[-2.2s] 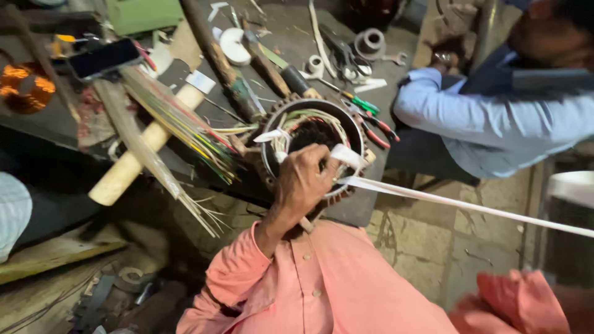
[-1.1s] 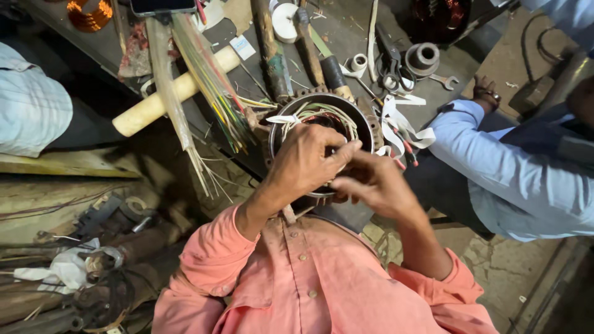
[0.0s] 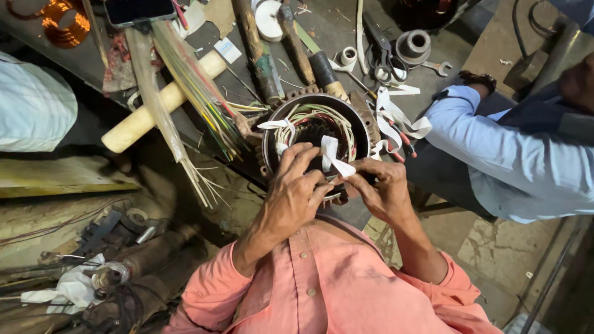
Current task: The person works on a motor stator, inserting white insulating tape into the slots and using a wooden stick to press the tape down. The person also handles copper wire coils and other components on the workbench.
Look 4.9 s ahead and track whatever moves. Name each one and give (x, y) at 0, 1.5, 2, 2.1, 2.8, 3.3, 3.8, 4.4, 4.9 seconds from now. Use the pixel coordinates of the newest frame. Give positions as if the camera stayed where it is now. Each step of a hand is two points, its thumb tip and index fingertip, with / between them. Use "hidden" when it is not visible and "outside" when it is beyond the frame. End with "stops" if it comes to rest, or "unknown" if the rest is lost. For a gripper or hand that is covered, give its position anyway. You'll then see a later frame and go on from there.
long white insulating tape: (390, 125) (379, 114) (380, 143) (374, 178) (425, 233) (447, 238) (380, 193) (389, 141) (383, 132)
flat rusty metal blade: (361, 109) (361, 109) (361, 109) (361, 109) (361, 109) (361, 109) (370, 105) (447, 108) (357, 137)
left hand: (328, 188)/(320, 180) (324, 179)/(324, 168) (322, 190)/(315, 177) (322, 190)/(314, 179) (324, 190)/(314, 180) (374, 246)/(378, 242) (374, 243)/(362, 243) (358, 158)/(340, 161) (359, 140)/(347, 141)
right hand: (345, 174)/(344, 170) (362, 171)/(377, 166) (359, 208)/(368, 204) (369, 209)/(374, 208) (430, 231)/(429, 229) (526, 213)/(545, 202) (372, 101)/(375, 95) (546, 110)/(502, 100) (396, 134)/(381, 152)

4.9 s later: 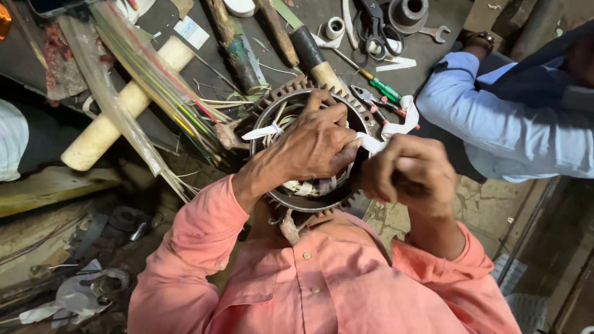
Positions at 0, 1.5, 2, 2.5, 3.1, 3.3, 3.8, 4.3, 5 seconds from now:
long white insulating tape: (385, 137) (387, 141) (385, 147) (382, 143) (386, 137) (387, 137) (405, 149) (415, 200) (388, 213)
wooden stick with black end: (322, 73) (322, 73) (322, 73) (322, 73) (322, 73) (322, 73) (322, 73) (322, 73) (360, 82)
flat rusty metal blade: (364, 178) (350, 196) (341, 210) (333, 214) (332, 199) (333, 199) (452, 197) (364, 80) hidden
left hand: (357, 149)/(342, 148) (358, 141)/(340, 145) (356, 141)/(335, 145) (355, 136)/(338, 141) (357, 141)/(338, 146) (357, 136)/(338, 142) (363, 149)/(342, 156) (381, 263)/(370, 258) (360, 265)/(350, 259)
right hand: (408, 160)/(388, 177) (392, 175)/(369, 178) (389, 214)/(367, 206) (386, 228)/(369, 218) (379, 167)/(364, 163) (384, 166)/(369, 165) (540, 184)/(522, 175) (371, 52)/(373, 37) (363, 82)/(359, 61)

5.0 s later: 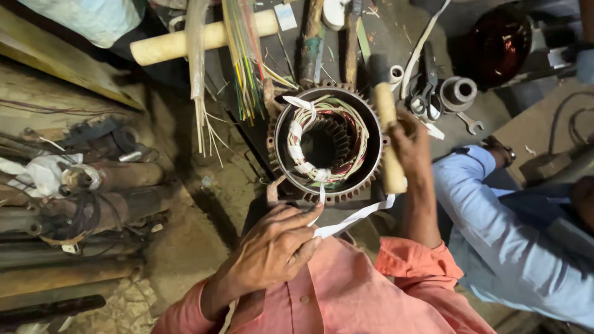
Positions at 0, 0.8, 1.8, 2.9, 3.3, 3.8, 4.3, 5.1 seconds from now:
long white insulating tape: (362, 214) (341, 205) (310, 182) (305, 158) (303, 163) (305, 171) (305, 176) (307, 185)
wooden stick with black end: (388, 122) (479, 154) (386, 196) (355, 142) (418, 98) (428, 85) (438, 72) (442, 212)
left hand: (317, 243)/(310, 240) (296, 223)/(305, 211) (291, 189)/(296, 186) (283, 176)/(280, 168) (287, 171)/(278, 187) (290, 177)/(287, 193) (287, 183)/(287, 199) (293, 192)/(292, 204)
right hand: (390, 125)/(394, 111) (503, 170)/(560, 149) (369, 190)/(397, 167) (382, 170)/(349, 138) (376, 167)/(371, 127) (379, 152)/(385, 118) (387, 157)/(411, 136) (476, 271)/(491, 256)

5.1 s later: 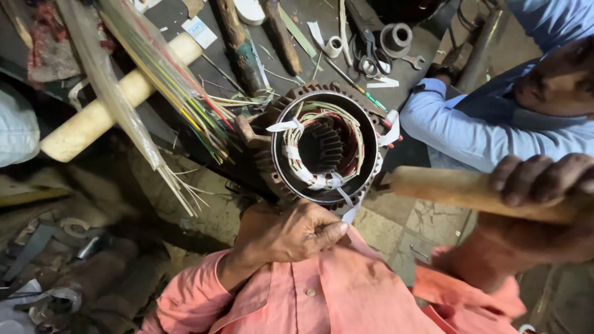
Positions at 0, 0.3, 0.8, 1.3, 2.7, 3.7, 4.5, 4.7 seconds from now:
long white insulating tape: (351, 212) (353, 212) (355, 210) (355, 218) (373, 234) (372, 258) (376, 218) (401, 240)
wooden stick with black end: (515, 193) (480, 180) (482, 235) (515, 175) (355, 68) (317, 75) stops
left hand: (345, 228)/(343, 235) (346, 227)/(344, 241) (347, 225)/(343, 229) (347, 233)/(342, 244) (368, 258)/(351, 263) (370, 279)/(371, 269) (353, 210)/(359, 194) (367, 217)/(374, 203)
right hand: (569, 234)/(569, 211) (481, 187)/(470, 183) (489, 224)/(492, 204) (571, 187)/(570, 165) outside (364, 219)/(374, 228) (392, 224)/(380, 230) (423, 244)/(400, 261)

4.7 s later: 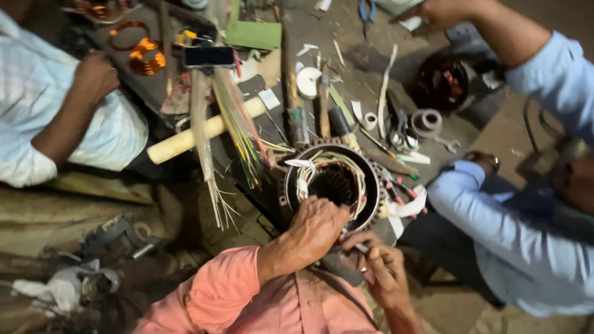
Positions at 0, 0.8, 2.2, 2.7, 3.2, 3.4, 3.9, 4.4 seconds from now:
long white insulating tape: (364, 247) (382, 264) (374, 269) (382, 266) (372, 251) (366, 247) (365, 245) (360, 265)
left hand: (340, 224)/(346, 213) (350, 232)/(353, 220) (349, 225)/(346, 227) (348, 223)/(348, 222) (323, 242)/(299, 201) (315, 243)/(279, 198) (300, 240)/(274, 197) (289, 236)/(282, 184)
right hand: (376, 247)/(362, 267) (391, 233)/(386, 259) (386, 225)/(385, 250) (389, 225)/(392, 248) (385, 212)/(384, 237) (383, 209)/(380, 232) (384, 209)/(383, 238) (381, 231)/(375, 255)

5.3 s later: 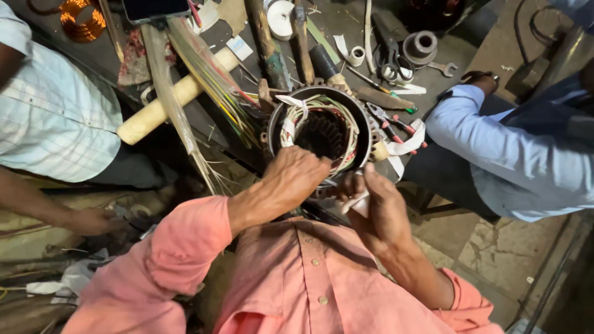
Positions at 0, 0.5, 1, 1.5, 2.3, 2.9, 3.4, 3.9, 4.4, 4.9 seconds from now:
long white insulating tape: (357, 203) (366, 208) (355, 194) (354, 179) (362, 193) (370, 207) (371, 205) (360, 172) (362, 178) (364, 198)
left hand: (322, 171)/(327, 161) (320, 174)/(317, 176) (301, 174)/(316, 158) (301, 169)/(316, 154) (322, 182)/(327, 163) (332, 199)/(336, 187) (331, 204)/(332, 196) (346, 169)/(340, 160) (350, 168)/(351, 154) (323, 185)/(323, 178)
right hand: (373, 167)/(363, 192) (367, 169)/(370, 198) (376, 159)/(364, 182) (368, 175)/(349, 177) (367, 172)/(350, 179) (390, 212)/(378, 233) (398, 203)/(383, 226) (347, 183)/(353, 162) (346, 186)/(349, 180) (351, 166)/(346, 182)

